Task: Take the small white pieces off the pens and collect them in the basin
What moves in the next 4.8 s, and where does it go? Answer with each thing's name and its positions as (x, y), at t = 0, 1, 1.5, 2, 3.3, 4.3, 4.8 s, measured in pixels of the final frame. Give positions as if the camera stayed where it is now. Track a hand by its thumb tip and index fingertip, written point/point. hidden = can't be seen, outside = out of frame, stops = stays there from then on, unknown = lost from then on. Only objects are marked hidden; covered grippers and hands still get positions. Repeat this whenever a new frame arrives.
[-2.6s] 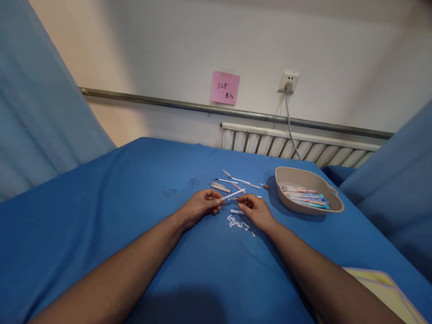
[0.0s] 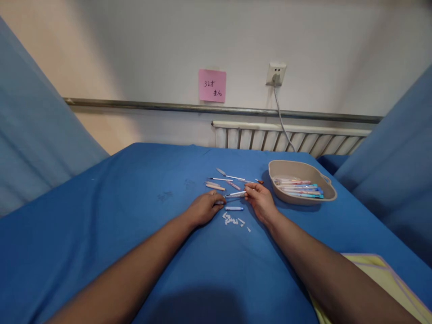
white pen: (238, 193) (236, 195) (235, 195) (231, 200) (233, 197) (226, 209) (215, 189)
left hand: (223, 206)/(227, 205) (222, 200)/(218, 201) (222, 200)/(218, 202) (221, 199)/(216, 199) (215, 199)/(221, 198) (228, 210)/(234, 209) (215, 194)/(220, 190)
right hand: (245, 188)/(247, 186) (243, 188)/(245, 187) (241, 190)/(243, 188) (233, 201)/(231, 200) (235, 197)/(234, 199) (234, 200)/(226, 189) (252, 182)/(252, 181)

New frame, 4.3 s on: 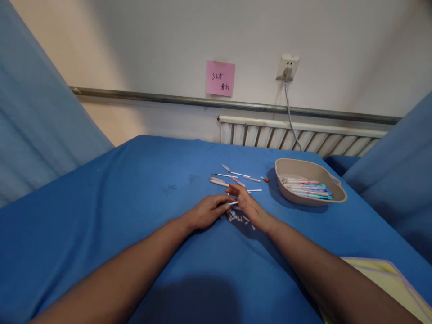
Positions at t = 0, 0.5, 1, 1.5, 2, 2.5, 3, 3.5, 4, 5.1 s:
white pen: (231, 204) (220, 184) (224, 186) (225, 193) (227, 194) (232, 201) (232, 201) (232, 204) (233, 203) (236, 197)
left hand: (233, 206)/(239, 206) (220, 189)/(224, 185) (223, 193)/(227, 188) (222, 197)/(228, 194) (222, 198)/(229, 194) (228, 203)/(234, 201) (229, 204)/(234, 203) (230, 207)/(235, 206) (229, 204)/(236, 202) (228, 201)/(233, 201)
right hand: (241, 196)/(231, 184) (258, 179)/(258, 178) (245, 198)/(241, 194) (246, 193)/(241, 190) (245, 195)/(239, 193) (239, 202)/(234, 199) (238, 205)/(234, 202) (236, 204)/(234, 206) (237, 199)/(236, 202) (238, 200)/(238, 196)

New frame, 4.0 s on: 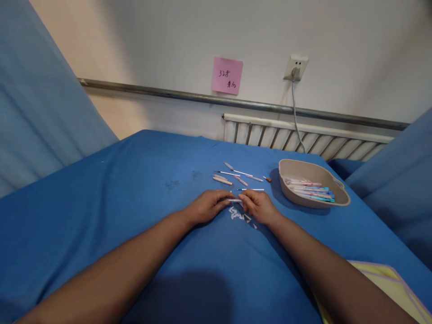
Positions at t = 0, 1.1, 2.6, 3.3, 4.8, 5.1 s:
white pen: (235, 201) (239, 195) (234, 192) (238, 187) hidden hidden
left hand: (232, 201)/(238, 200) (230, 198)/(235, 198) (228, 189)/(226, 193) (228, 189)/(224, 189) (221, 184)/(220, 183) (212, 178)/(216, 174)
right hand: (240, 197)/(239, 200) (240, 198)/(241, 194) (244, 189)/(245, 194) (245, 190)/(244, 176) (319, 178)/(313, 173) (261, 185)/(256, 185)

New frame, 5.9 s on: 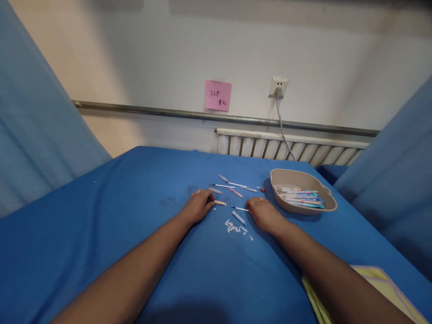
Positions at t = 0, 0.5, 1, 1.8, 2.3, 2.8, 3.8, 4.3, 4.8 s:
beige pen barrel: (219, 202) (203, 186) (207, 192) (222, 206) (232, 216) (220, 200) (213, 208) (212, 208) (225, 208)
light blue pen barrel: (239, 218) (239, 218) (239, 218) (239, 218) (239, 218) (239, 218) (245, 200) (245, 201) (241, 204)
white pen refill: (242, 209) (245, 200) (244, 200) (241, 205) (233, 199) (224, 193) (218, 190) (219, 192) (233, 206)
left hand: (216, 202)/(215, 201) (206, 189)/(203, 189) (211, 193)/(212, 192) (225, 209)/(231, 207) (235, 220)/(241, 221) (226, 203)/(228, 202) (218, 195)/(224, 197) (219, 197)/(224, 198) (228, 211)/(231, 213)
right hand: (251, 209)/(247, 209) (250, 206)/(249, 206) (249, 200)/(246, 202) (245, 206)/(243, 207) (231, 223)/(227, 204) (240, 206)/(239, 204) (247, 199)/(247, 203) (247, 198)/(250, 205) (245, 200)/(245, 204)

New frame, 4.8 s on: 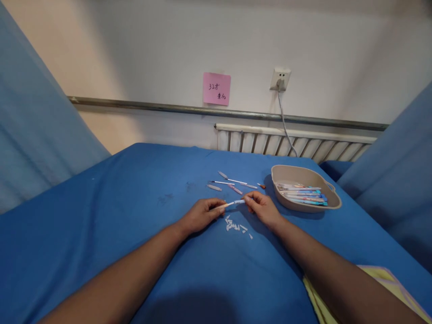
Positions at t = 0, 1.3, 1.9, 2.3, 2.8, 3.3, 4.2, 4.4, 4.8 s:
beige pen barrel: (223, 206) (225, 214) (224, 214) (223, 214) (223, 216) stops
light blue pen barrel: (240, 202) (240, 212) (239, 213) (239, 214) (239, 216) (235, 217) (235, 218) (234, 219) (238, 217)
left hand: (227, 209)/(230, 211) (231, 217)/(236, 217) (231, 216)/(234, 219) (230, 217)/(233, 219) (231, 219)/(232, 218) (231, 220)/(233, 218) (232, 218)/(234, 215) stops
right hand: (245, 198)/(244, 202) (236, 213)/(238, 217) (234, 216)/(236, 214) (233, 217)/(235, 214) (234, 221)/(236, 222) (233, 215)/(236, 222) (235, 214)/(237, 219) (233, 215)/(235, 219) (231, 220)/(233, 219)

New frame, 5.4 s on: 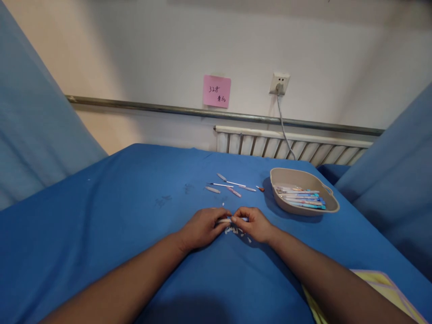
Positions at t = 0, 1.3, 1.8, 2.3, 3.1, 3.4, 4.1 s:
beige pen barrel: (223, 221) (213, 203) (220, 212) (224, 213) (225, 216) stops
light blue pen barrel: (238, 220) (222, 196) (231, 209) (235, 211) (236, 214) stops
orange pen topper: (261, 188) (250, 191) (253, 208) (254, 209) (250, 212) stops
left hand: (230, 225)/(233, 221) (218, 203)/(219, 200) (224, 213)/(229, 212) (228, 215)/(233, 215) (229, 217)/(236, 217) stops
right hand: (231, 219)/(234, 225) (251, 197)/(250, 195) (253, 209)/(251, 208) (254, 211)/(251, 208) (251, 212)/(251, 215) (252, 210)/(253, 220) (252, 211)/(254, 218)

